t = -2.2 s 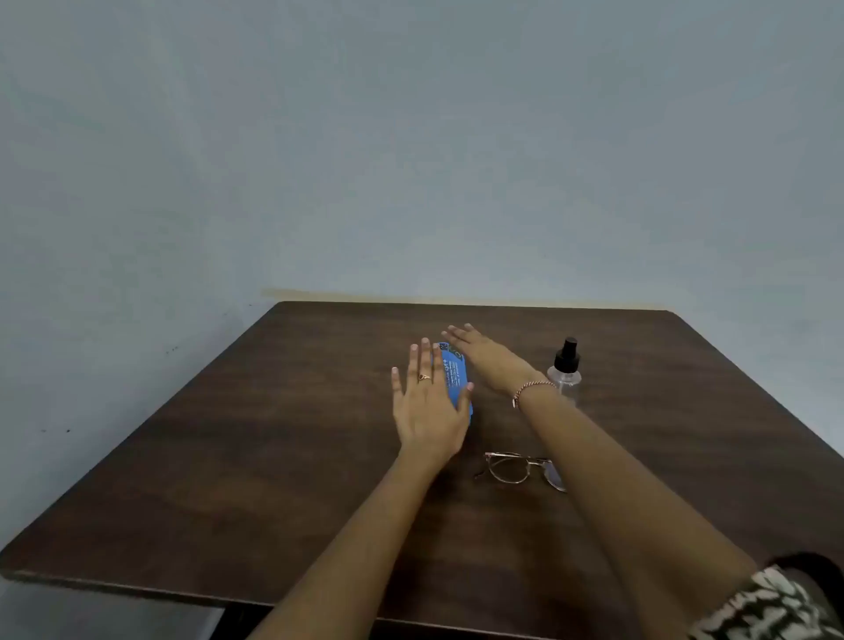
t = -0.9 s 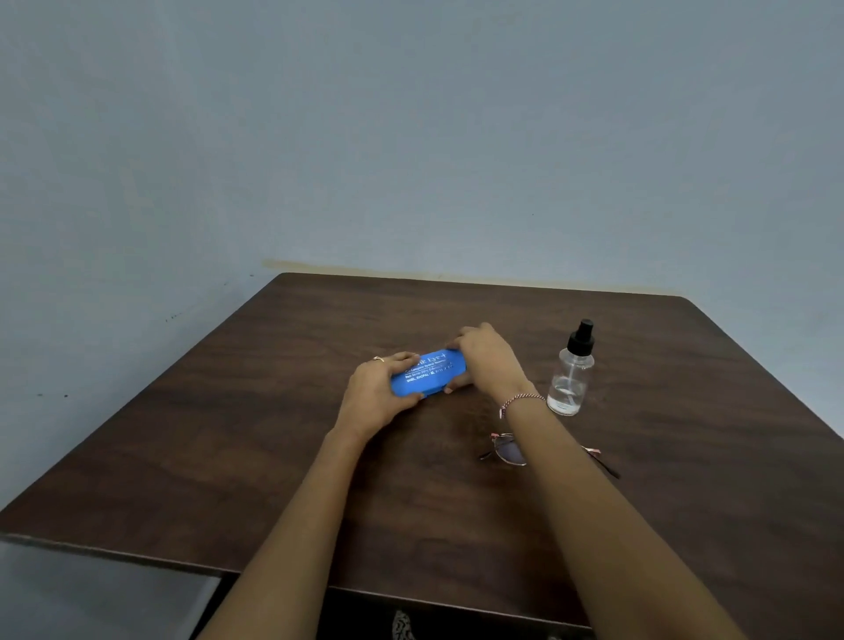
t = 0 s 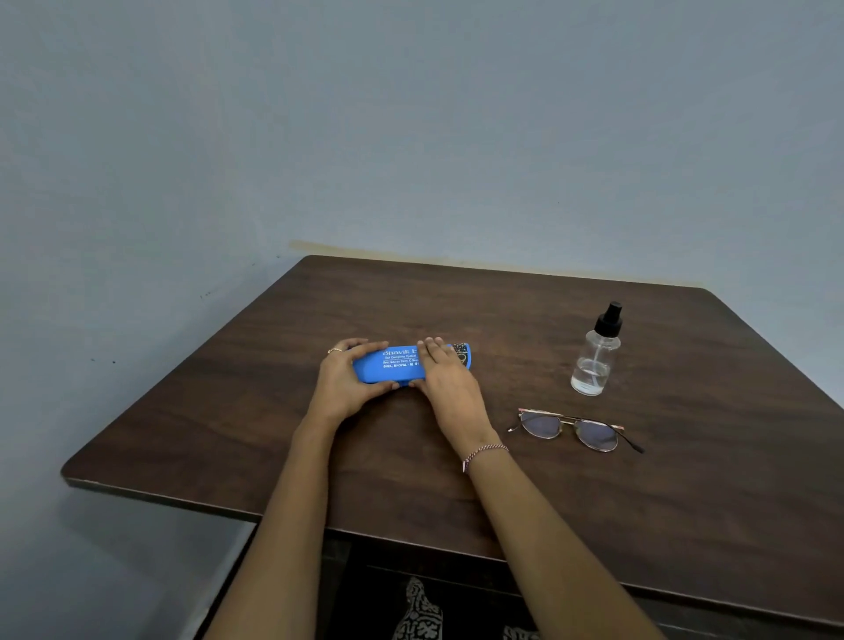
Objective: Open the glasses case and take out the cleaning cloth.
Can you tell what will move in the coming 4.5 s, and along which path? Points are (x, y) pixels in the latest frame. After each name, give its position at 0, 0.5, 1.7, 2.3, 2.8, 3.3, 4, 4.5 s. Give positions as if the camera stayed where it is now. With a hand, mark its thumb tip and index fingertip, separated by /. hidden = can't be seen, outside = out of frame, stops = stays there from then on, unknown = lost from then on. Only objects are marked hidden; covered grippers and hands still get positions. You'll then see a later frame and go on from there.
blue glasses case: (411, 364) (410, 363) (399, 352) (411, 352) stops
yellow cleaning cloth: hidden hidden (404, 357) (404, 357) (415, 354) (422, 341) (470, 375) (456, 408)
left hand: (395, 385)/(385, 343) (394, 382)/(375, 345) (388, 381)/(352, 333) (356, 357)/(367, 357) (364, 364)/(369, 352) (366, 351)/(371, 360) (433, 390)/(428, 370) (445, 379)/(438, 372)
right hand: (412, 372)/(419, 332) (429, 365)/(420, 329) (417, 326)/(420, 310) (471, 352)/(467, 350) (467, 348)/(463, 337) (462, 338)/(465, 338) (494, 348)/(512, 328) (456, 385)/(459, 349)

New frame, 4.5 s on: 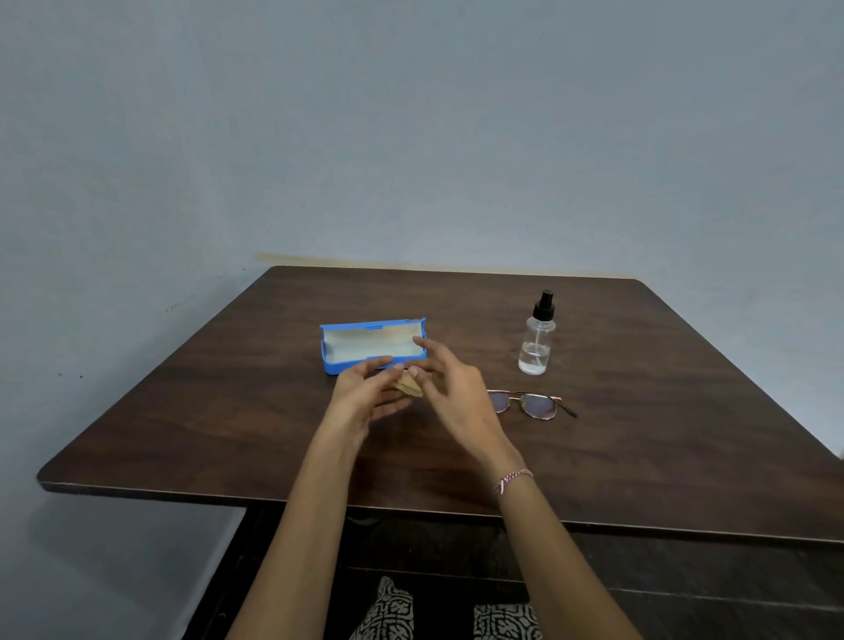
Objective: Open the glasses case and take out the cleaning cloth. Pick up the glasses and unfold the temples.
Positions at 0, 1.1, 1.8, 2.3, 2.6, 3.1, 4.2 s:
yellow cleaning cloth: (410, 384) (403, 399) stops
metal-framed glasses: (517, 402) (517, 402) (515, 403) (516, 405) (515, 406) (516, 407) (487, 397)
left hand: (403, 364)/(398, 360) (396, 394)/(394, 379) (484, 376)/(488, 375) (490, 385)/(497, 383) (490, 381)/(497, 380) (485, 387)/(492, 385) (441, 378)/(438, 377)
right hand: (412, 367)/(413, 336) (410, 396)/(405, 374) (558, 383)/(550, 376) (556, 400)/(544, 396) (556, 400)/(545, 397) (556, 405)/(553, 404) (531, 383)/(528, 374)

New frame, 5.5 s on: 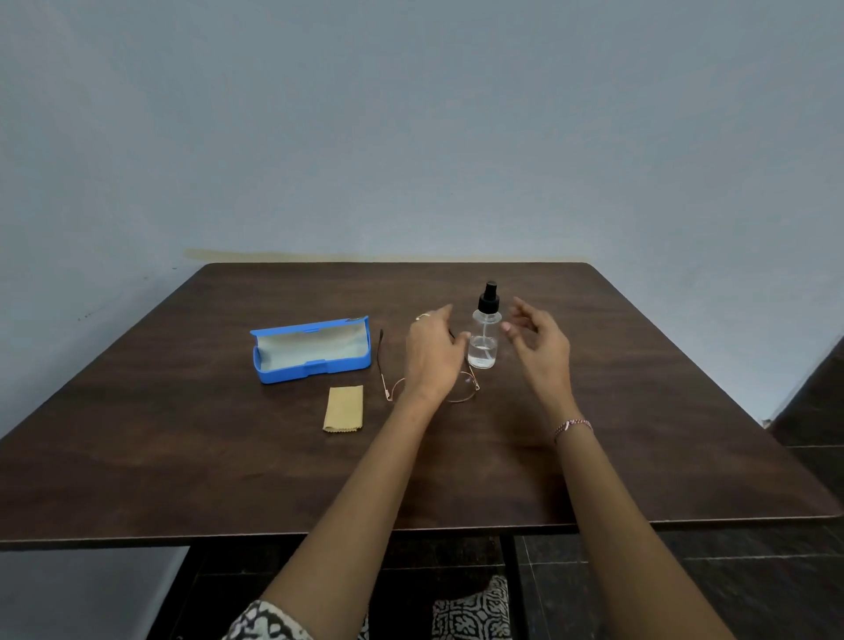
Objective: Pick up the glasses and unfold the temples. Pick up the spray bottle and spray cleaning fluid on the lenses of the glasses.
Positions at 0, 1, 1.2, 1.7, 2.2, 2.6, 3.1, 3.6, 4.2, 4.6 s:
metal-framed glasses: (433, 388) (433, 388) (433, 388) (434, 390) (448, 388) (459, 352) (457, 333) (454, 332) (440, 333) (460, 318)
clear spray bottle with black nozzle: (485, 326) (518, 329) (526, 326) (525, 332) (538, 338) (527, 346) (493, 361) (496, 361) (520, 356) (502, 352)
left hand: (467, 331)/(449, 312) (511, 334)/(500, 311) (447, 323)/(440, 317) (383, 381)/(375, 373) (407, 368)/(402, 369) (427, 326)/(429, 320) (431, 317)/(431, 311) (428, 314)/(428, 306) (402, 310)/(399, 306) (421, 323)/(420, 331)
right hand: (503, 326)/(513, 301) (509, 318)/(547, 271) (522, 311)/(566, 275) (522, 313)/(562, 280) (541, 311)/(540, 285) (514, 316)/(524, 283) (471, 358)/(463, 305) (477, 357)/(470, 310) (499, 347)/(502, 301) (481, 349)/(481, 301)

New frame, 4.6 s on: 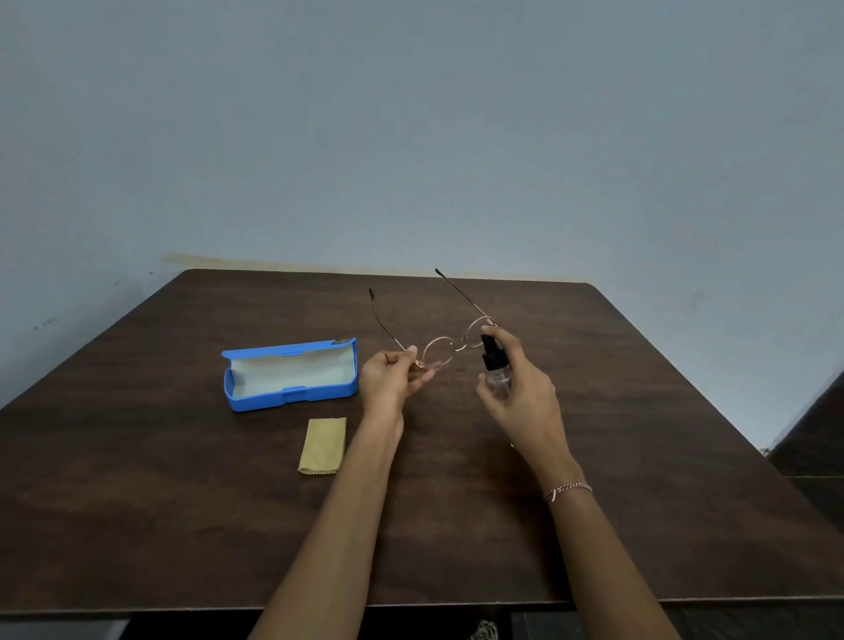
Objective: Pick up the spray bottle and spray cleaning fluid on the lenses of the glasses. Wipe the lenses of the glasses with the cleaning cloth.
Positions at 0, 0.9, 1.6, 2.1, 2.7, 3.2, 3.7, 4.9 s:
yellow cleaning cloth: (323, 446) (323, 446) (323, 446) (323, 446) (326, 455) (431, 369) (456, 327) (449, 323)
metal-framed glasses: (458, 344) (468, 347) (458, 336) (379, 311) (388, 317) (427, 316) (445, 345) (453, 318)
clear spray bottle with black nozzle: (504, 387) (548, 375) (546, 369) stops
left hand: (414, 349)/(413, 357) (426, 351)/(427, 356) (413, 336)/(408, 340) (328, 308)/(323, 317) (338, 313)/(334, 317) (385, 309)/(380, 313) (417, 325)/(411, 330) (435, 323)/(441, 311)
right hand: (481, 381)/(483, 329) (528, 354)/(559, 314) (537, 342)/(589, 312) (337, 418)/(333, 401) (314, 442)/(316, 429) (433, 363)/(423, 355) (449, 332)/(452, 321) (458, 335)/(455, 319)

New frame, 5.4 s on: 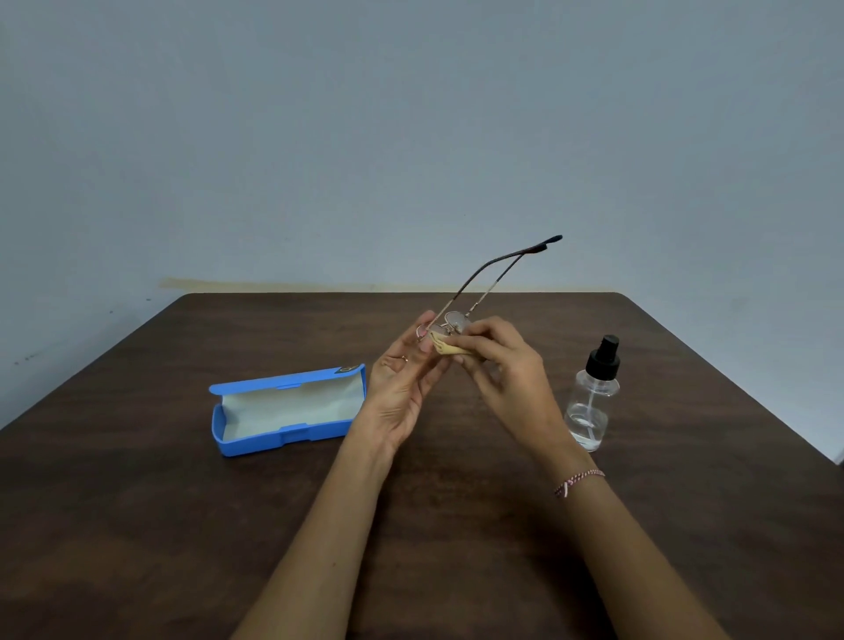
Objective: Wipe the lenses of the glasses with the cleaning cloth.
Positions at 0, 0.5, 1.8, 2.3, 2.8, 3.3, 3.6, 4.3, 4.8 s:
yellow cleaning cloth: (450, 344) (451, 343) (457, 332) (458, 334) (453, 337) (450, 342) (471, 339) (473, 335) (466, 343)
metal-framed glasses: (446, 329) (446, 326) (466, 347) (466, 353) (463, 352) (458, 330) (465, 332) (471, 335) (460, 331)
left hand: (440, 341)/(440, 317) (438, 344)/(439, 314) (458, 364)/(468, 343) (461, 367)/(472, 348) (460, 369)/(469, 345) (464, 366)/(458, 326) (462, 376)/(458, 321) (467, 380)/(464, 330) (466, 373)/(461, 331)
right hand: (458, 353)/(445, 332) (457, 356)/(446, 332) (486, 349)/(452, 326) (478, 352)/(450, 333) (474, 353)/(444, 332) (465, 351)/(448, 317) (474, 345)/(463, 324) (484, 339)/(469, 328) (466, 348)/(459, 323)

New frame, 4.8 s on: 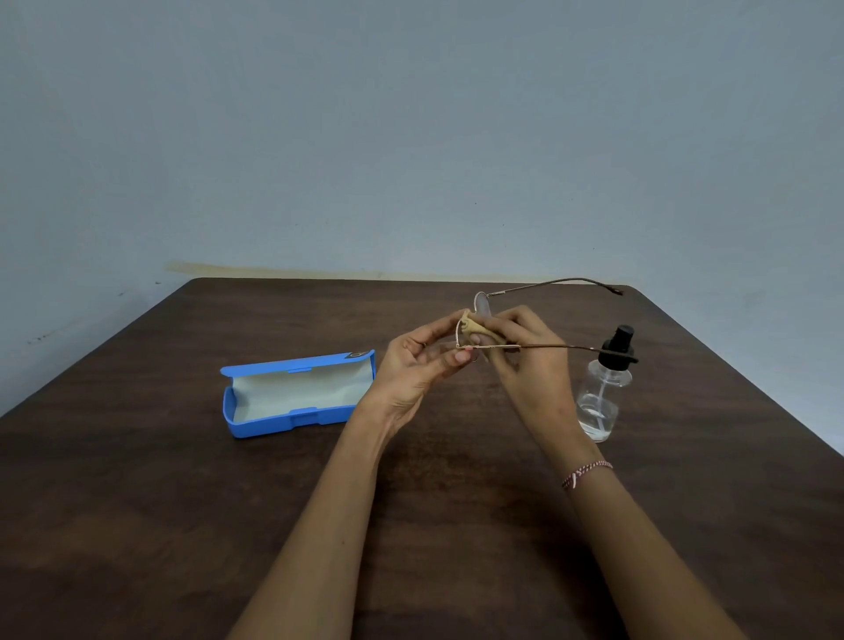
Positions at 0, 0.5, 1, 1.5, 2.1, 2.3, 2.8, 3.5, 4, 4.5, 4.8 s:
yellow cleaning cloth: (479, 330) (473, 333) (471, 333) (469, 330) (467, 340) (477, 336) (467, 341) (505, 325) (479, 324) (460, 335) (461, 332)
metal-framed glasses: (472, 318) (468, 316) (467, 316) (467, 316) (452, 314) (453, 315) (450, 314) (458, 320) (480, 332) (460, 324) (463, 322)
left hand: (478, 360)/(473, 319) (466, 361)/(466, 317) (464, 359)/(461, 316) (466, 357)/(461, 316) (449, 343)/(446, 311) (447, 335)/(447, 307) (447, 333)/(446, 305) (448, 336)/(449, 311) (466, 352)/(463, 325) (461, 350)/(457, 319) (465, 350)/(462, 318)
right hand: (478, 336)/(471, 311) (470, 334)/(467, 321) (472, 338)/(464, 324) (476, 340)/(468, 332) (460, 343)/(452, 321) (473, 340)/(464, 321) (461, 343)/(453, 324) (505, 310)/(498, 331) (476, 331)/(491, 314) (465, 348)/(458, 330) (464, 346)/(454, 324)

